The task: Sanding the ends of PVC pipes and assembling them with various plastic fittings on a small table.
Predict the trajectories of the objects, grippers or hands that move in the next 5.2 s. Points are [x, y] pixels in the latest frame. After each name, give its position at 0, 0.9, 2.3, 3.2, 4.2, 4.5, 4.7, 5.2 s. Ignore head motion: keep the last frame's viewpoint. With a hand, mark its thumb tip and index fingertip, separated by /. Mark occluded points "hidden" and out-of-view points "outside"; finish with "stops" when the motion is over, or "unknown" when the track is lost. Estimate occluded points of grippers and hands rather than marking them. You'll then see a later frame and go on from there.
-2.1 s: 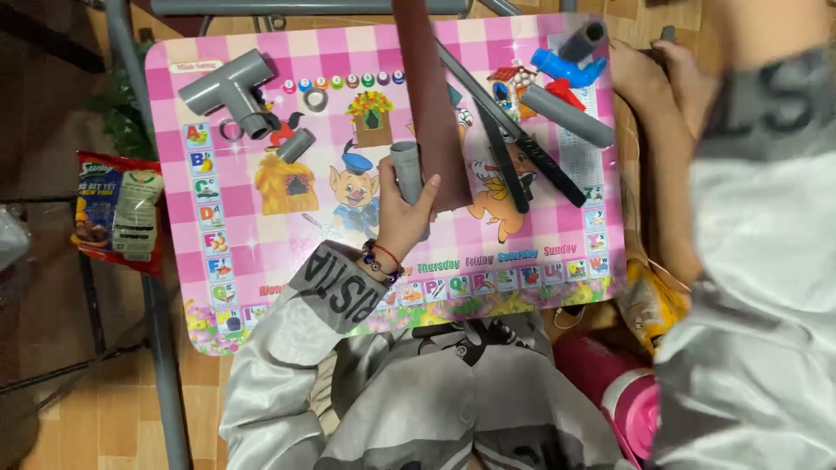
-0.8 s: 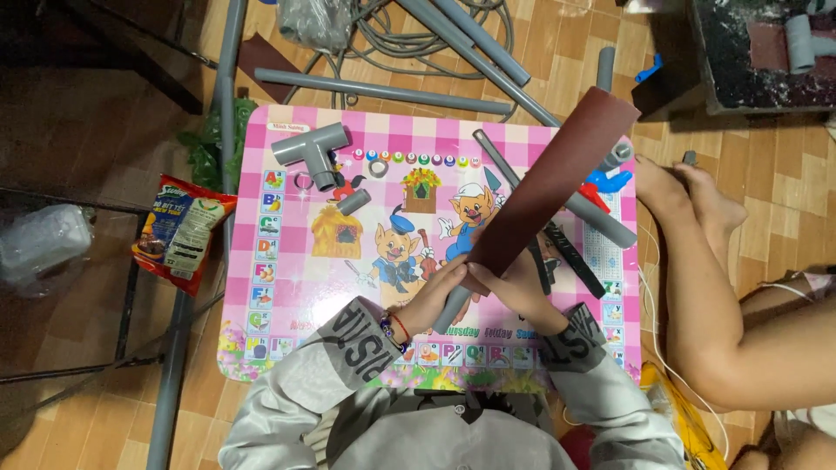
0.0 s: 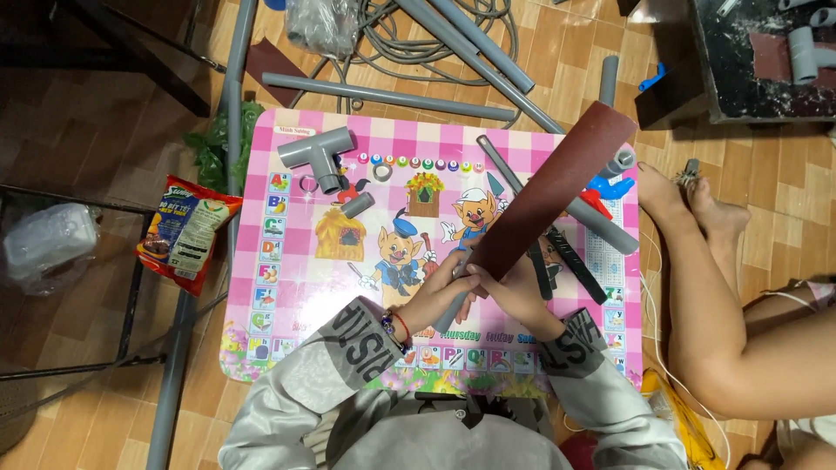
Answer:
short gray PVC pipe: [452, 304] [444, 306] [447, 289] [458, 295] [454, 289] [453, 290] [453, 296] [465, 287]
folded maroon sandpaper sheet: [551, 191] [514, 195] [497, 189] [465, 191] [515, 173] [529, 182] [415, 206] [459, 161]
left hand: [473, 276]/[480, 263] [473, 280]/[474, 265] [444, 252]/[469, 243] [457, 260]/[472, 262] [452, 253]/[470, 271] [450, 247]/[470, 283] [462, 259]/[470, 296] [473, 296]/[481, 240]
right hand: [462, 260]/[470, 268] [461, 271]/[466, 269] [469, 257]/[484, 266] [476, 259]/[494, 269] [489, 259]/[501, 262] [492, 258]/[506, 262] [485, 267]/[487, 266] [522, 240]/[522, 244]

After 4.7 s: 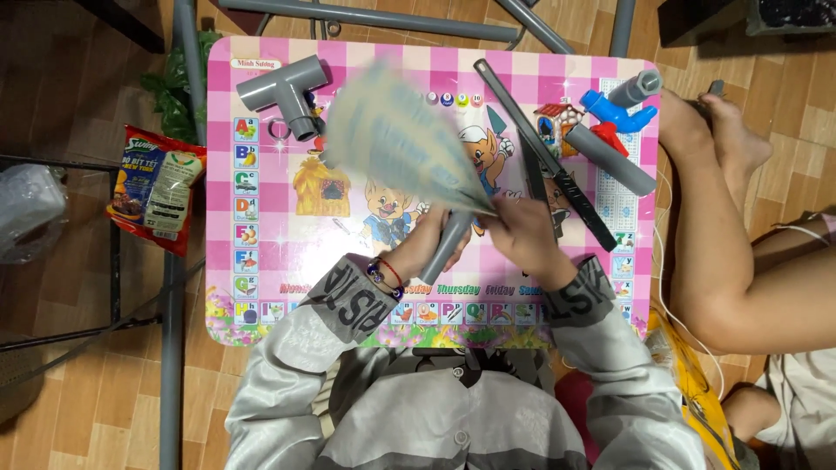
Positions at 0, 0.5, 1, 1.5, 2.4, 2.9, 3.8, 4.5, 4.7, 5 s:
short gray PVC pipe: [447, 242] [460, 232] [448, 237] [462, 249] [463, 240] [460, 243] [448, 230] [420, 196] [416, 201] [412, 210]
folded maroon sandpaper sheet: [398, 141] [449, 80] [399, 119] [378, 153] [536, 107] [523, 109] [517, 113] [491, 113] [481, 115] [464, 106]
left hand: [456, 200]/[466, 240] [469, 242]/[477, 177] [462, 238]/[471, 193] [474, 254]/[478, 216] [450, 245]/[487, 180] [414, 263]/[491, 184] [484, 236]/[473, 185] [413, 163]/[411, 170] [413, 169]/[411, 195] [434, 182]/[431, 211]
right hand: [482, 209]/[484, 207] [524, 176]/[524, 180] [484, 208]/[486, 201] [491, 196]/[481, 191] [523, 185]/[521, 177] [512, 188]/[511, 185] [501, 189]/[501, 181] [486, 195]/[484, 196] [479, 200]/[480, 198] [471, 195]/[475, 205]

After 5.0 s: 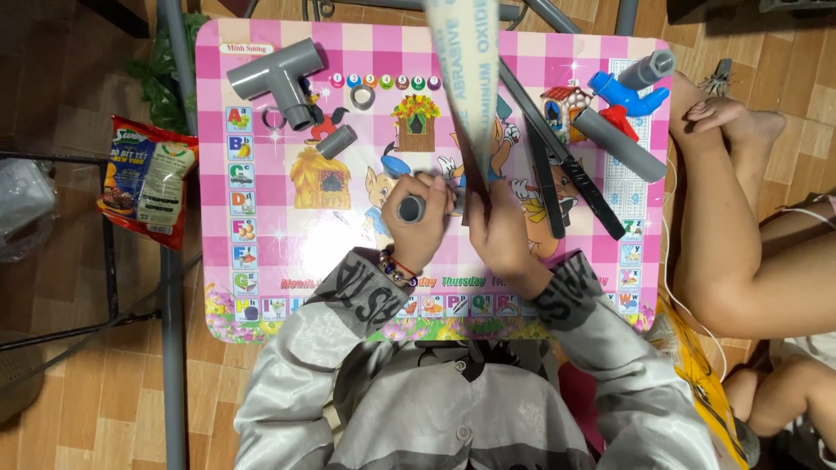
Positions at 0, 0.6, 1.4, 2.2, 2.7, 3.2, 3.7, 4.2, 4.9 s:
short gray PVC pipe: [417, 205] [416, 205] [422, 201] [426, 196] [430, 202] [424, 191] stops
folded maroon sandpaper sheet: [469, 91] [397, 97] [439, 78] [468, 93] [457, 92] [468, 97] [479, 100] [473, 103] [407, 101]
left hand: [439, 175]/[436, 205] [438, 171]/[437, 199] [446, 170]/[442, 198] [421, 161]/[424, 186] [447, 168]/[445, 199] [445, 159]/[443, 192] stops
right hand: [476, 186]/[481, 197] [465, 195]/[470, 199] [479, 183]/[484, 186] [476, 188]/[485, 192] [475, 191]/[479, 195] [473, 181]/[478, 183] [473, 175]/[481, 180] [474, 172]/[482, 177] [472, 195]/[477, 199]

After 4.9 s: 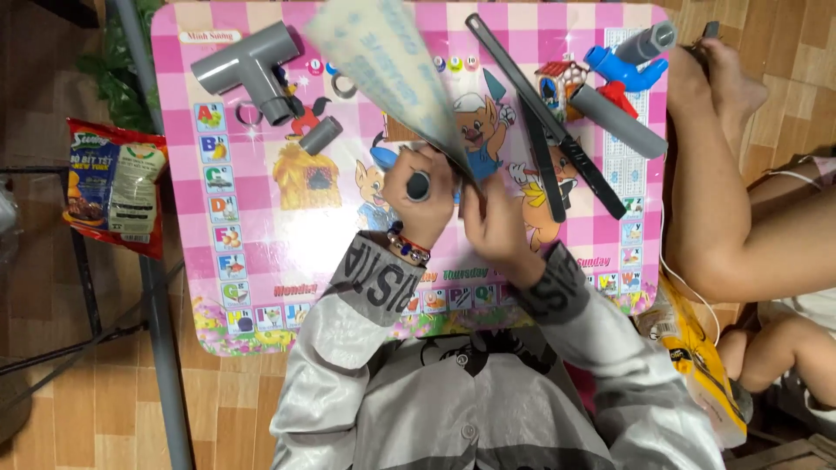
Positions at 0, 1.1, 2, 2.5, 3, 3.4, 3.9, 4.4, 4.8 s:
short gray PVC pipe: [419, 185] [425, 178] [413, 168] [415, 185] [409, 177] [418, 180] [407, 180] [412, 182] [416, 148]
folded maroon sandpaper sheet: [392, 81] [511, 79] [475, 89] [454, 73] [432, 71] [472, 78] [491, 65] [463, 89] [487, 81]
left hand: [437, 148]/[438, 185] [387, 134]/[379, 158] [364, 144]/[383, 168] [410, 164]/[429, 183] [423, 167]/[439, 182] [418, 162]/[439, 181] [332, 150]/[366, 182] [327, 147]/[370, 177] [408, 114]/[388, 113]
right hand: [468, 181]/[474, 184] [496, 153]/[504, 132] [477, 164]/[478, 154] [457, 142]/[468, 143] [466, 163]/[472, 161] [461, 153]/[470, 151] [509, 143]/[499, 128] [487, 168]/[478, 146] [479, 155]/[483, 145]

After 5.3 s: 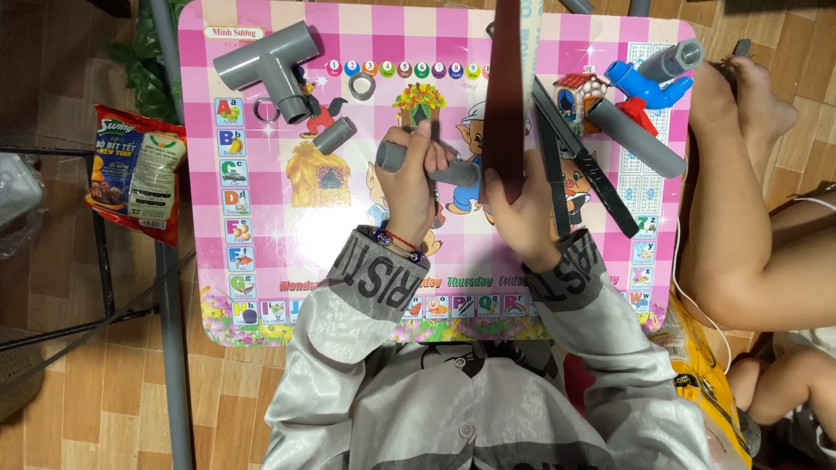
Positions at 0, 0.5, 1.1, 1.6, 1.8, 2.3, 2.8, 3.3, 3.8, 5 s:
short gray PVC pipe: [427, 166] [423, 167] [420, 165] [422, 169] [426, 168] [427, 162] [409, 155] [412, 152] [413, 157] [432, 174]
folded maroon sandpaper sheet: [509, 91] [496, 77] [449, 67] [459, 66] [518, 56] [497, 86] [462, 75] [465, 76] [457, 76] [500, 77]
left hand: [422, 123]/[421, 156] [426, 126]/[432, 161] [434, 128]/[438, 161] [433, 136]/[436, 165] [435, 131]/[436, 164] [417, 115]/[417, 150] [415, 122]/[411, 150] [417, 122]/[414, 143] [415, 122]/[411, 148] [422, 138]/[409, 163]
right hand: [486, 171]/[498, 159] [484, 165]/[490, 166] [478, 167]/[486, 177] [481, 169]/[487, 179] [503, 121]/[508, 123] [481, 168]/[492, 161] [475, 159]/[482, 170] [474, 156]/[481, 163] [471, 154]/[481, 162] [505, 139]/[508, 116]

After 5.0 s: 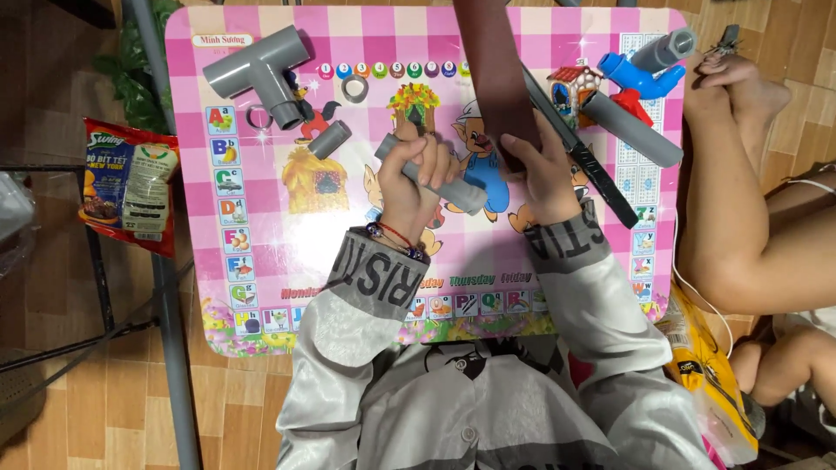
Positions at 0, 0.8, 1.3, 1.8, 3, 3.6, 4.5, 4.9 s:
short gray PVC pipe: [431, 175] [423, 176] [384, 149] [391, 163] [442, 139] [439, 166] stops
folded maroon sandpaper sheet: [495, 76] [475, 88] [507, 60] [470, 51] [564, 210] [528, 258] [541, 234] [541, 234]
black mini hacksaw: [566, 131] [566, 131] [566, 131] [566, 131] [566, 131] [566, 131] [499, 87] [469, 93]
left hand: [420, 140]/[408, 165] [393, 166]/[411, 143] [335, 144]/[359, 133] [345, 155]/[367, 137] [430, 134]/[430, 130] [433, 183]/[435, 162] [441, 167]/[435, 138] [444, 169]/[440, 143]
right hand: [503, 138]/[505, 115] [494, 148]/[491, 135] [525, 125]/[523, 136] [512, 124]/[517, 144] [546, 150]/[523, 150] [485, 266]/[490, 206] [547, 145]/[538, 119] [527, 110]/[516, 95]

